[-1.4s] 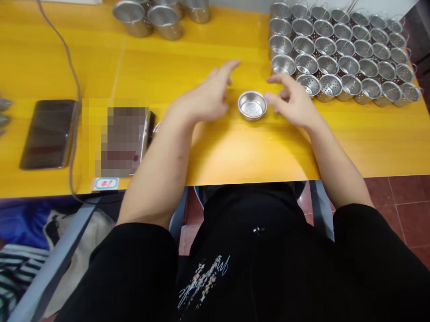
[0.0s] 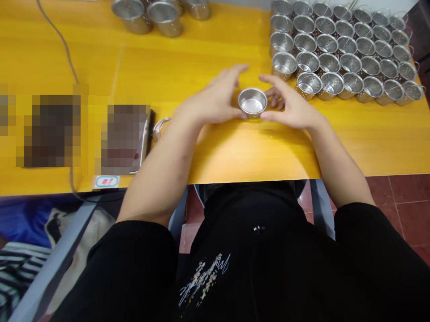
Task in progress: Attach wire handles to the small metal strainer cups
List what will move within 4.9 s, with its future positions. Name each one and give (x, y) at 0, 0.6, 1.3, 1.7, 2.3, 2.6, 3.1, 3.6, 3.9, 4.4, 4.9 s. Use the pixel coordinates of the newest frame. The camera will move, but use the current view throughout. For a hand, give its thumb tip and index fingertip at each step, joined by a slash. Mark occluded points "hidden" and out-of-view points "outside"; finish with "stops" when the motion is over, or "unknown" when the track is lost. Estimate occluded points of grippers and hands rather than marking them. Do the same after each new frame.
small perforated metal strainer cup: (253, 103) (246, 121) (252, 139) stops
left hand: (247, 114)/(244, 64) (239, 67)/(228, 50) (228, 59)/(229, 73) (230, 62)/(223, 81) (213, 79)/(218, 84) (214, 79)/(218, 83) (215, 81)/(219, 83) (217, 82)/(218, 82) stops
right hand: (256, 109)/(258, 85) (272, 78)/(278, 87) (265, 87)/(271, 89) (261, 94)/(269, 94) (260, 108)/(262, 104) (262, 111)/(261, 105) (263, 111)/(260, 106) stops

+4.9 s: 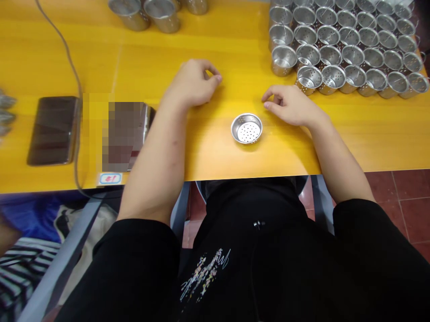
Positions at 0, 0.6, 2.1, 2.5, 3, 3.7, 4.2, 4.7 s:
thin curved wire handle: hidden hidden (160, 124) (160, 124) (196, 108) (269, 76) (267, 83) (264, 73)
left hand: (217, 80)/(219, 80) (217, 80)/(219, 80) (155, 120)/(159, 116) (157, 116)/(156, 116) unknown
right hand: (261, 107)/(261, 105) (261, 108)/(262, 106) (262, 108)/(261, 106) (263, 108)/(261, 105) (262, 108)/(262, 105) (254, 57)/(263, 89) (258, 55)/(267, 86) (259, 70)/(271, 85)

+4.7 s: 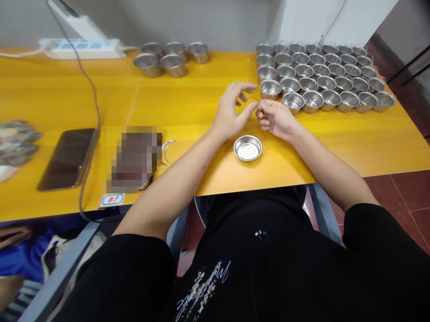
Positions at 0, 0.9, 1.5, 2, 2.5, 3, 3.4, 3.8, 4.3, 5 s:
small perforated metal strainer cup: (248, 149) (248, 149) (248, 149) (248, 149) (248, 149) (248, 149) (247, 149) (242, 145) (241, 134) (247, 120)
thin curved wire handle: (254, 100) (255, 96) (257, 107) (260, 117) (256, 129) (255, 134) (255, 135) (253, 134) (253, 123) (251, 117)
left hand: (259, 104)/(255, 92) (252, 98)/(246, 101) (261, 115)/(253, 116) (255, 128)/(246, 126) (255, 139)/(247, 136) (254, 142)/(247, 136) (253, 142)/(248, 136) (255, 142)/(250, 132) (256, 127)/(254, 119) (247, 102)/(247, 100)
right hand: (250, 99)/(261, 109) (261, 100)/(261, 104) (257, 106)/(262, 111) (263, 119)/(272, 118) (259, 135)/(263, 139) (258, 139)/(259, 142) (257, 142)/(259, 144) (255, 148)/(256, 145) (248, 133)/(256, 130) (246, 130)/(254, 126)

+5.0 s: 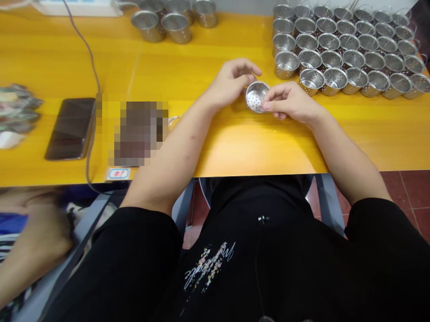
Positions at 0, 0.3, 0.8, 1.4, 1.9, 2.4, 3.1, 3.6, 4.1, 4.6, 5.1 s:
small perforated metal strainer cup: (257, 98) (258, 101) (258, 101) (258, 102) (259, 102) (259, 102) (258, 101) (259, 101) (261, 99) (266, 103) (263, 107)
thin curved wire handle: (263, 95) (262, 94) (262, 95) (262, 96) (262, 95) (263, 95) (263, 94) (263, 94) (265, 91) (271, 89) (269, 87)
left hand: (259, 76)/(259, 74) (264, 90)/(264, 85) (266, 102)/(265, 89) (266, 109)/(267, 90) (267, 109)/(268, 87) (269, 109)/(268, 85) (268, 109)/(267, 83) (266, 112)/(268, 83) (268, 104)/(268, 83) (271, 106)/(271, 70) (264, 90)/(266, 87)
right hand: (256, 109)/(265, 105) (253, 106)/(265, 103) (249, 101)/(265, 100) (248, 107)/(266, 102) (248, 106)/(265, 101) (249, 105)/(264, 102) (249, 108)/(265, 101) (252, 106)/(264, 103) (248, 104)/(268, 100) (262, 93)/(273, 91) (263, 90)/(272, 93)

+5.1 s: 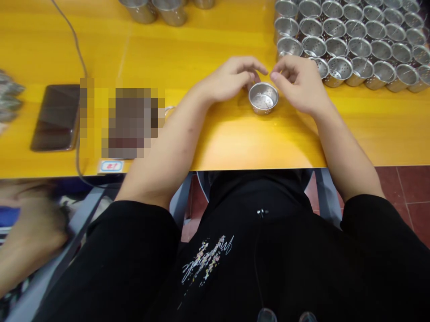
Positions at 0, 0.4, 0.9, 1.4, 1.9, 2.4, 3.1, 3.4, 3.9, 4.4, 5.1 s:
small perforated metal strainer cup: (263, 98) (266, 100) (268, 97) (270, 97) (271, 97) (267, 90) stops
thin curved wire handle: (270, 76) (264, 87) (268, 84) (270, 82) (272, 79) (277, 63) (263, 83) (263, 85) (264, 83) (273, 85) (272, 86)
left hand: (265, 79)/(267, 76) (265, 90)/(269, 83) (269, 116)/(276, 90) (278, 121)/(280, 91) (279, 120)/(283, 86) (277, 117)/(278, 82) (277, 111)/(279, 79) (277, 110)/(278, 78) (272, 120)/(280, 75) (274, 116)/(283, 76) (273, 118)/(284, 74)
right hand: (264, 79)/(273, 83) (255, 91)/(268, 95) (256, 81)/(270, 94) (257, 87)/(277, 96) (260, 62)/(285, 89) (271, 43)/(283, 82) (260, 64)/(277, 95) (260, 67)/(278, 95) (263, 63)/(280, 94) (263, 60)/(288, 87) (263, 66)/(287, 85)

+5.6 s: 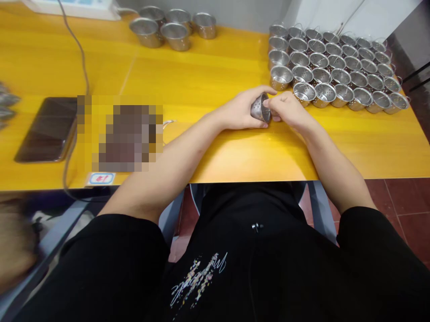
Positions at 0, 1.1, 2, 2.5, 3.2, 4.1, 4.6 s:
left hand: (268, 133)/(275, 97) (267, 130)/(273, 100) (262, 126)/(274, 100) stops

